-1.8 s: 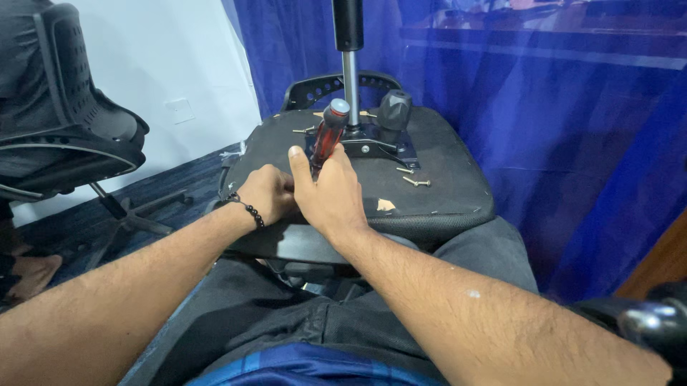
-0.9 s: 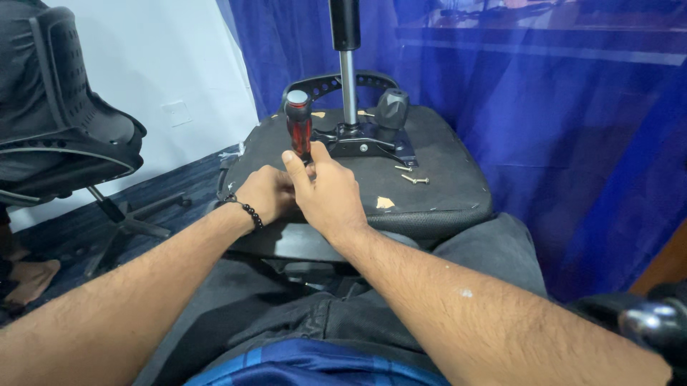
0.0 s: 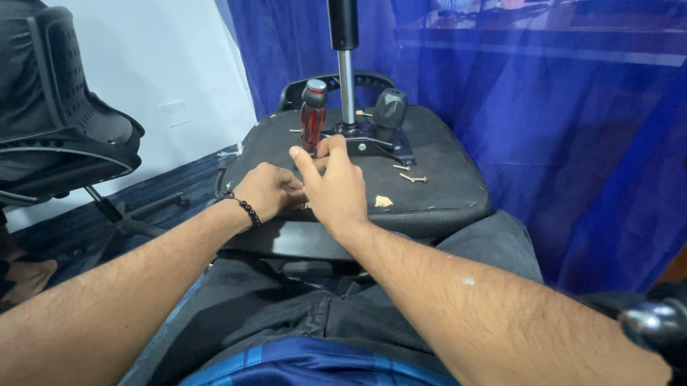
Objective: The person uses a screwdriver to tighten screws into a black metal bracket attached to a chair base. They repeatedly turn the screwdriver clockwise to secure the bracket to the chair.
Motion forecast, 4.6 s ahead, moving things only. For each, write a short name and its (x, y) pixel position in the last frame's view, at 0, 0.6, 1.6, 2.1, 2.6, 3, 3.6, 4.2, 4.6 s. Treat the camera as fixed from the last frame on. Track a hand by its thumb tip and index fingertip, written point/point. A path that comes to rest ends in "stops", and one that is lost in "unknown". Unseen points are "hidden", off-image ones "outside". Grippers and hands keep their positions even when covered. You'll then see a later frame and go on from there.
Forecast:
red and black screwdriver: (311, 130) (299, 129) (307, 131) (333, 131) (332, 134) (330, 132) (326, 137) (320, 141) (308, 134)
right hand: (293, 152)/(319, 156) (300, 154)/(311, 141) (293, 149)/(306, 147) (314, 143)/(325, 142) (313, 146)/(324, 151) (308, 143)/(320, 153) (307, 149)/(320, 157) (300, 155)/(315, 157) (292, 153)/(305, 153)

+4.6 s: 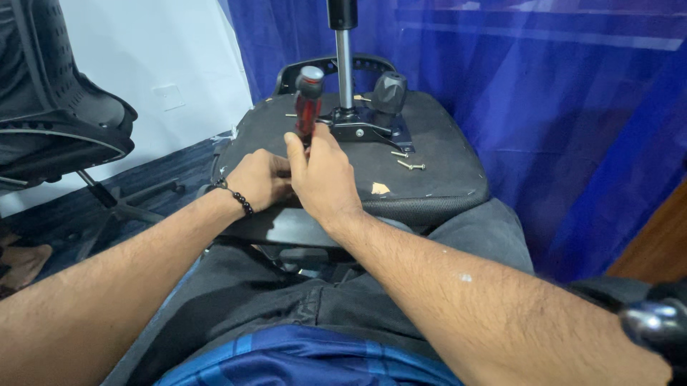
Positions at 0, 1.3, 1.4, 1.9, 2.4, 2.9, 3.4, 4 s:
red and black screwdriver: (306, 118) (304, 115) (304, 116) (326, 116) (330, 119) (312, 121) (308, 120) (297, 115)
right hand: (289, 137)/(303, 137) (291, 138)/(309, 119) (291, 139)/(306, 119) (307, 135)/(325, 125) (311, 135)/(329, 129) (299, 138)/(312, 128) (297, 141)/(314, 112) (292, 152)/(303, 125)

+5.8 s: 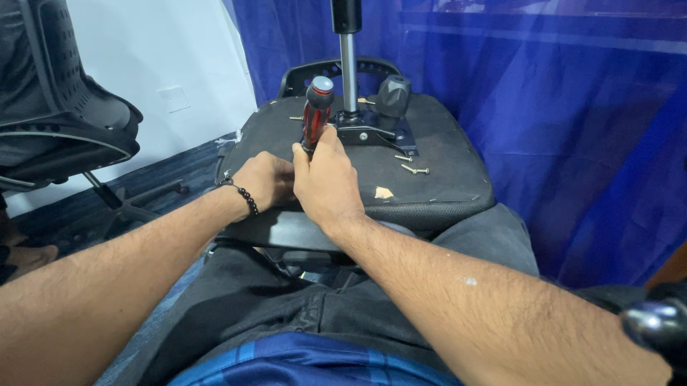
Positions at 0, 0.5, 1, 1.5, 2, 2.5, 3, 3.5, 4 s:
red and black screwdriver: (313, 125) (293, 138) (310, 113) (293, 124) (295, 116) (308, 111) (325, 113) (316, 126) (313, 122)
left hand: (298, 189)/(299, 183) (305, 185)/(305, 184) (313, 190)/(308, 181) (313, 188)/(308, 184) (312, 189)/(315, 180) (303, 185)/(313, 175) (310, 190)/(310, 180) (312, 184)/(305, 182) (313, 190)/(312, 185)
right hand: (297, 150)/(315, 140) (289, 162)/(303, 151) (300, 149)/(316, 140) (297, 159)/(307, 146) (299, 151)/(305, 160) (307, 150)/(314, 155) (314, 152)/(337, 111) (300, 145)/(318, 139) (295, 143)/(316, 145)

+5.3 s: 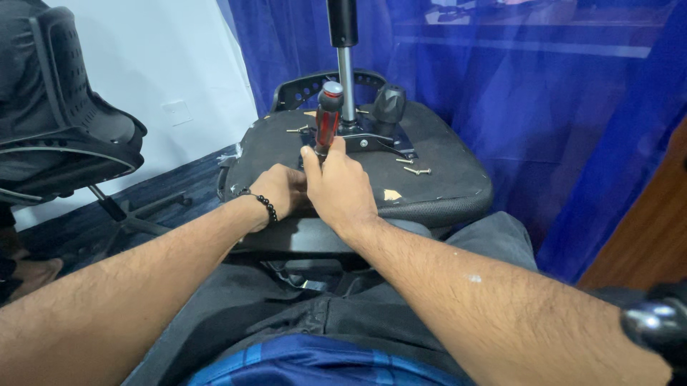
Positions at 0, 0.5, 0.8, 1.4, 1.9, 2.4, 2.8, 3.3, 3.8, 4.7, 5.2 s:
red and black screwdriver: (325, 131) (316, 125) (303, 136) (321, 127) (319, 129) (338, 132) (321, 138) (326, 130) (331, 130) (315, 127) (314, 124)
right hand: (306, 152)/(328, 150) (308, 160)/(323, 156) (302, 166)/(316, 158) (309, 159)/(326, 155) (304, 162)/(326, 151) (315, 157)/(334, 151) (310, 164)/(323, 150) (304, 155)/(324, 150) (311, 150)/(331, 139) (301, 167)/(319, 166) (304, 168)/(316, 169)

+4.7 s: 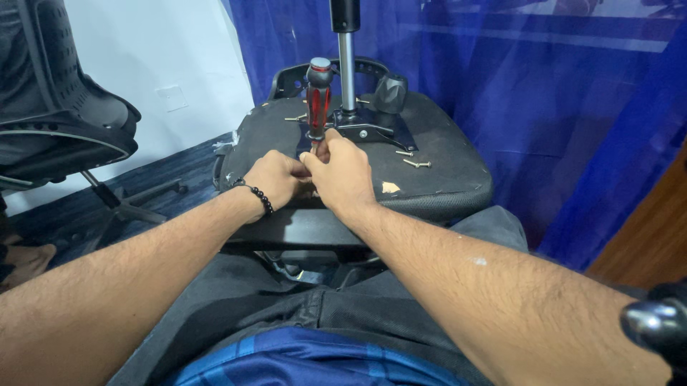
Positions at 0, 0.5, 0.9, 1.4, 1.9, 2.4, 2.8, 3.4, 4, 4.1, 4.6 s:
red and black screwdriver: (318, 115) (317, 111) (295, 114) (305, 108) (295, 111) (308, 110) (315, 114) (320, 118) stops
right hand: (304, 156)/(321, 155) (307, 157)/(319, 159) (300, 158)/(308, 159) (307, 151)/(306, 150) (300, 152)/(306, 157) (307, 152)/(313, 150) (309, 154)/(317, 155) (312, 159)/(328, 141) stops

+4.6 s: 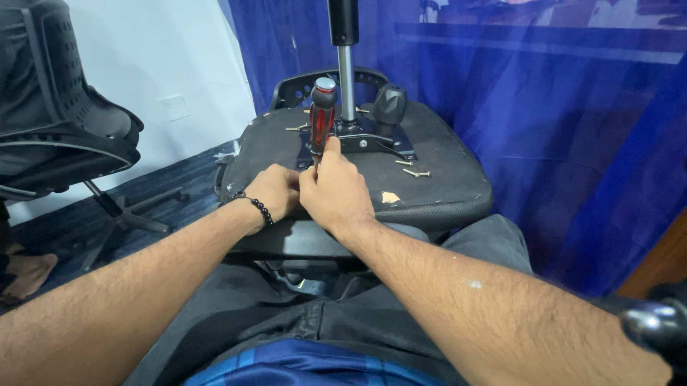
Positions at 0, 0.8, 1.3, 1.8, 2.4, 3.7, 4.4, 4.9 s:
red and black screwdriver: (320, 130) (319, 140) (322, 132) (319, 132) (326, 128) (308, 128) (331, 138) (333, 132)
right hand: (309, 168)/(326, 152) (304, 165)/(324, 153) (304, 159)/(328, 150) (305, 166)/(320, 157) (309, 164)/(334, 143) (297, 157)/(314, 144) (311, 155)/(331, 147) (307, 147)/(328, 146)

